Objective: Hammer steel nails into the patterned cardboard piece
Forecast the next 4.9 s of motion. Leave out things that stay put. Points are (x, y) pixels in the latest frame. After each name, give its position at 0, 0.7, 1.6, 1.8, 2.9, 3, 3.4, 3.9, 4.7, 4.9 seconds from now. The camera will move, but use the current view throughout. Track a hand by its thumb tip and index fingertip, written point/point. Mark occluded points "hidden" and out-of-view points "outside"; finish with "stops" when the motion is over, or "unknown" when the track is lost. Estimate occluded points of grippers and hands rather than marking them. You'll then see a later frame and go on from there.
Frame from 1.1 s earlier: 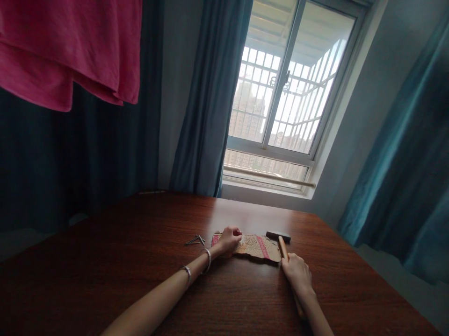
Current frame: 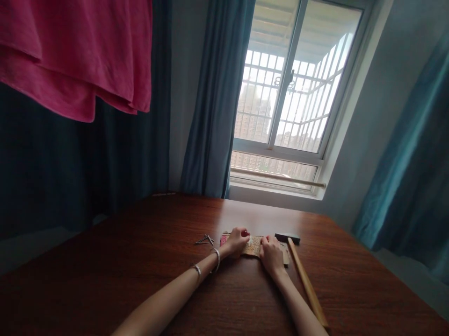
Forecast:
steel nail: hidden hidden hidden (206, 237) (228, 232) (236, 235) (251, 238) (255, 235) (251, 236) (251, 237)
left hand: (248, 237)/(250, 237) (206, 233)/(208, 234) (199, 242)/(200, 242) (204, 237)/(203, 238) (229, 229)/(229, 231) (237, 232)/(236, 233) (252, 238)/(252, 239) (242, 220)/(244, 224) (247, 222)/(249, 226) (249, 224)/(249, 228)
right hand: (263, 245)/(262, 244) (265, 246)/(263, 243) (265, 246)/(263, 243) (265, 246)/(263, 243) (263, 240)/(259, 238) (257, 240)/(254, 238) (252, 241)/(249, 239) (256, 234)/(253, 233) (253, 234)/(249, 234) (253, 235)/(249, 234)

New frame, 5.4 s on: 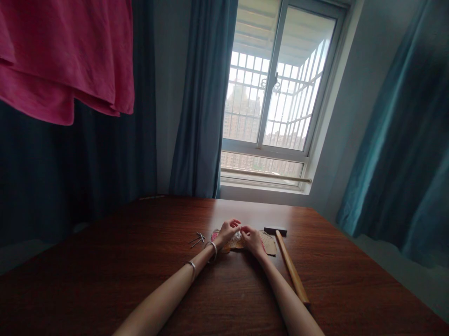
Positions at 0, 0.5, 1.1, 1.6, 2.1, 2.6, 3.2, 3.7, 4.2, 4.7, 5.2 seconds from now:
wooden-handled hammer: (286, 254) (286, 254) (286, 254) (286, 253) (285, 250) (277, 236) (262, 242) stops
right hand: (243, 230)/(239, 231) (243, 232)/(239, 234) (249, 232)/(245, 229) (281, 243)/(287, 240) (284, 249)/(289, 253) (274, 232)/(273, 237) (260, 237)/(256, 241) stops

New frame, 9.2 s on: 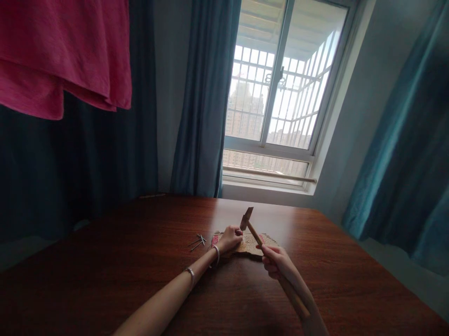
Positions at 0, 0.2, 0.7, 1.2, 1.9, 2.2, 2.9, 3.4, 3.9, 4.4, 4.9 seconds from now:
wooden-handled hammer: (262, 247) (262, 248) (263, 248) (265, 248) (284, 249) (284, 253) (284, 254) (286, 253) (287, 257) stops
left hand: (241, 237)/(243, 237) (241, 237)/(243, 236) (242, 237)/(243, 236) (241, 236)/(243, 237) (241, 236)/(243, 236) (241, 236)/(243, 236) (241, 236)/(243, 236) (241, 236)/(243, 236) (241, 236)/(243, 236) (240, 235)/(243, 235) (233, 230)/(235, 227)
right hand: (263, 244)/(257, 248) (262, 244)/(257, 248) (262, 244)/(257, 248) (264, 244)/(257, 247) (281, 251)/(278, 251) (282, 255)/(279, 255) (283, 255)/(282, 255) (286, 256)/(288, 257) (262, 236)/(258, 236) (254, 238)/(250, 238) (254, 238)/(249, 238)

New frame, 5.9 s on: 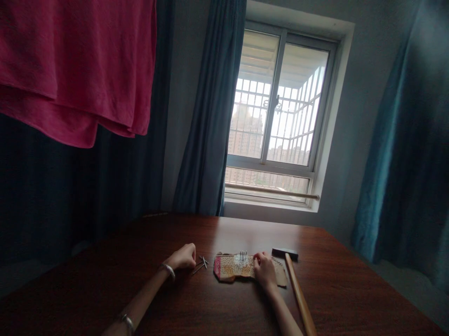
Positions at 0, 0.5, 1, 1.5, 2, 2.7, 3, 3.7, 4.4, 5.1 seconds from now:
steel nail: (195, 264) (199, 258) (231, 258) (233, 264) (235, 259) (249, 255) stops
left hand: (191, 266)/(193, 264) (198, 257)/(198, 259) (233, 260)/(231, 263) (235, 265)/(234, 267) (235, 261)/(234, 265) (229, 258)/(229, 263) (229, 258)/(229, 263) (249, 255)/(248, 248) (252, 253)/(249, 253) (248, 255)/(249, 254)
right hand: (258, 259)/(253, 260) (260, 257)/(254, 257) (239, 257)/(236, 260) (235, 262)/(233, 262) (236, 258)/(234, 260) (251, 252)/(249, 252) (251, 253)/(249, 254) (250, 255)/(247, 256) (251, 257)/(248, 258) (279, 256)/(275, 250)

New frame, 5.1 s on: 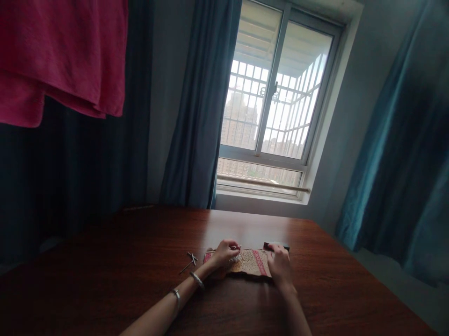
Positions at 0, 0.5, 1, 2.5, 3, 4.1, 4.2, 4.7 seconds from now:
wooden-handled hammer: (283, 271) (285, 273) (291, 273) (258, 269) stops
right hand: (272, 252)/(267, 246) (293, 297)/(297, 287) (291, 290)/(295, 297) (271, 295)/(264, 306) stops

